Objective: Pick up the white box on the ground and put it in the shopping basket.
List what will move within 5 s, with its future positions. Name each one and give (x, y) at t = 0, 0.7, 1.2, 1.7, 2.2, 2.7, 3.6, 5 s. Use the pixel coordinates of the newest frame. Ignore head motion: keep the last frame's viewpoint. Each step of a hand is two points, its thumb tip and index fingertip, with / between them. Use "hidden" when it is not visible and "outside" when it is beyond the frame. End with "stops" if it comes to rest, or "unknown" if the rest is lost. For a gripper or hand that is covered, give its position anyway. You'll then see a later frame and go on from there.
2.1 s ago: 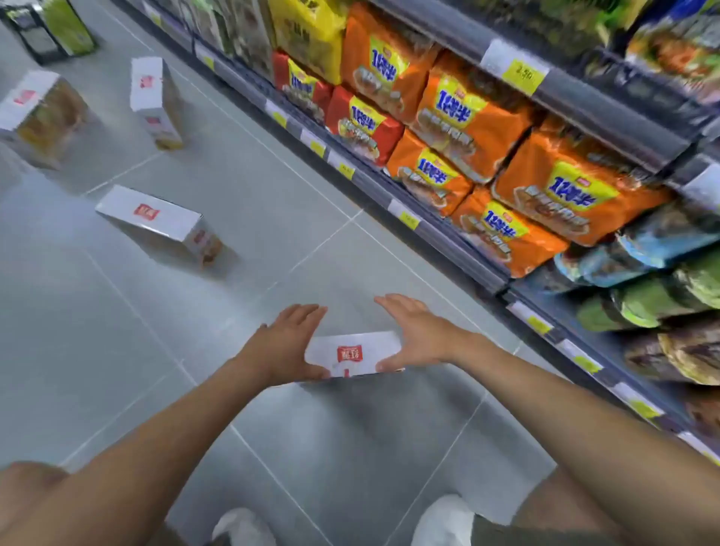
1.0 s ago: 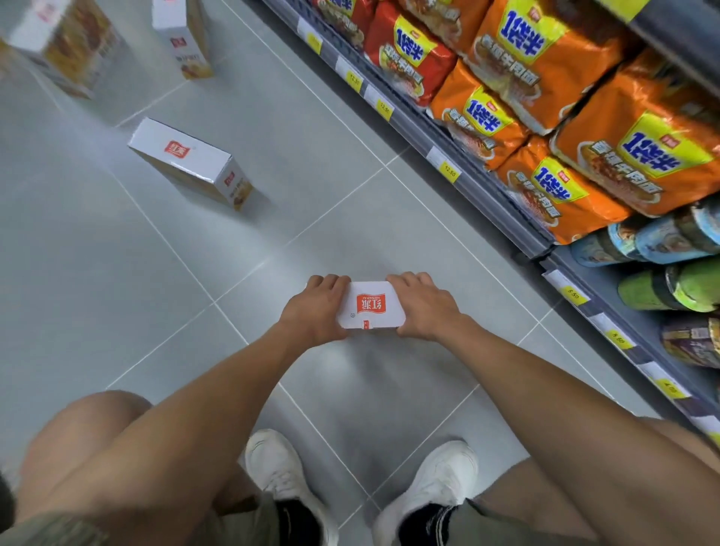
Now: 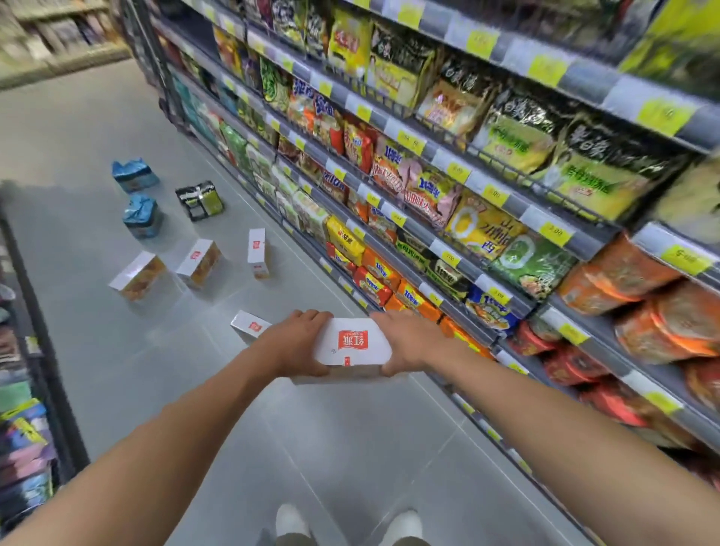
white box with red logo: (352, 344) (491, 402) outside outside outside outside outside outside
left hand: (335, 367)/(333, 314) (457, 407)/(492, 355) outside outside outside outside outside outside
right hand: (378, 373)/(373, 326) (489, 445)/(527, 399) outside outside outside outside outside outside

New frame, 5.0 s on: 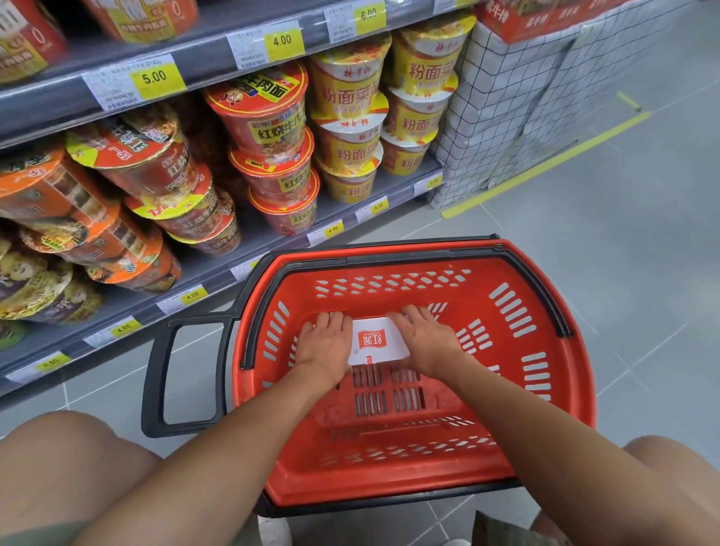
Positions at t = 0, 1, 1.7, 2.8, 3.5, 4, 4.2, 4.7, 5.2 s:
left hand: (349, 365)/(345, 315) (346, 367)/(353, 298) unknown

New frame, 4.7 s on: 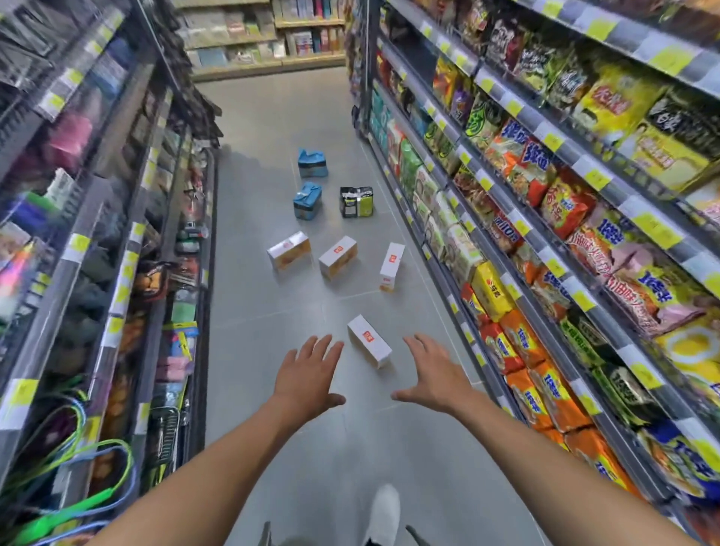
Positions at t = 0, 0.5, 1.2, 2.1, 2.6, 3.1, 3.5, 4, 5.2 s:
white box with red logo: (369, 340) (369, 340) (369, 340) (369, 340) (369, 340) (368, 338) (372, 329) (377, 275) (434, 214)
left hand: (345, 394)/(338, 335) (340, 334)/(337, 285) (332, 279)/(348, 249) (352, 317)/(368, 296) (356, 335)/(374, 318) (356, 336)/(366, 325) (358, 329)/(370, 316) (363, 279)/(375, 257) (420, 215)/(440, 192)
right hand: (389, 394)/(407, 332) (378, 340)/(398, 291) (359, 290)/(392, 266) (368, 334)/(391, 316) (365, 348)/(386, 329) (367, 352)/(382, 336) (372, 342)/(384, 328) (378, 288)/(391, 269) (430, 232)/(456, 212)

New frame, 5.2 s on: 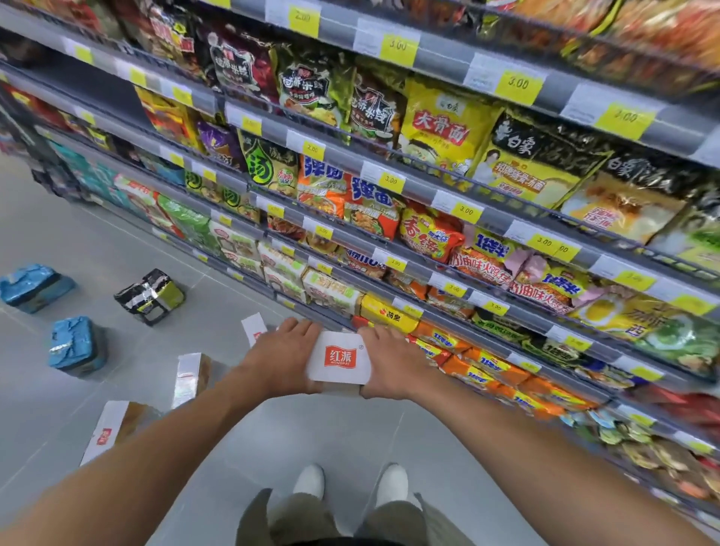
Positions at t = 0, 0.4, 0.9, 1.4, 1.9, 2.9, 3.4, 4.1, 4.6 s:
white box with red logo: (340, 359) (370, 369) (520, 497) outside outside outside outside outside outside
left hand: (331, 383)/(324, 324) (348, 390)/(364, 331) (483, 502)/(518, 442) outside outside outside outside outside outside
right hand: (359, 393)/(361, 335) (376, 407)/(400, 351) (495, 525)/(551, 482) outside outside outside outside outside outside

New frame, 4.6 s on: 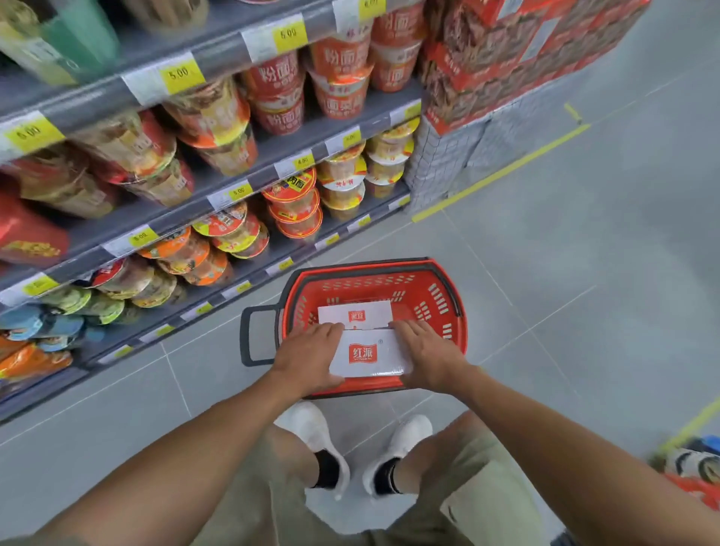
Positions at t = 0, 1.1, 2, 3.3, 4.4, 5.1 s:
left hand: (347, 376)/(341, 322) (339, 357)/(346, 334) (347, 347)/(347, 305) (220, 541)/(92, 455) outside unknown
right hand: (393, 376)/(393, 320) (377, 353)/(374, 329) (375, 346)/(382, 309) (258, 513)/(255, 340) outside unknown

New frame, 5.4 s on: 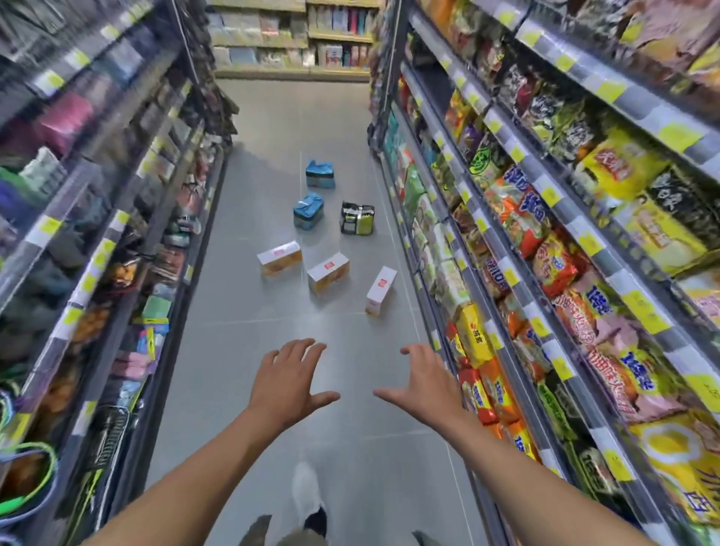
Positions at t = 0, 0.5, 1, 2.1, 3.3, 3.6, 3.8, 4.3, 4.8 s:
left hand: (340, 393)/(320, 346) (302, 289)/(291, 257) (330, 223)/(322, 201) (375, 188)/(390, 176) (372, 270)/(385, 268) (370, 272)/(383, 269) (366, 274)/(378, 272) (372, 286)/(387, 273) (373, 289)/(384, 279)
right hand: (374, 387)/(402, 349) (338, 280)/(365, 260) (360, 223)/(383, 213) (393, 197)/(418, 201) (363, 291)/(373, 284) (365, 292)/(377, 286) (374, 297)/(386, 291) (382, 295)/(399, 286) (383, 300)/(396, 289)

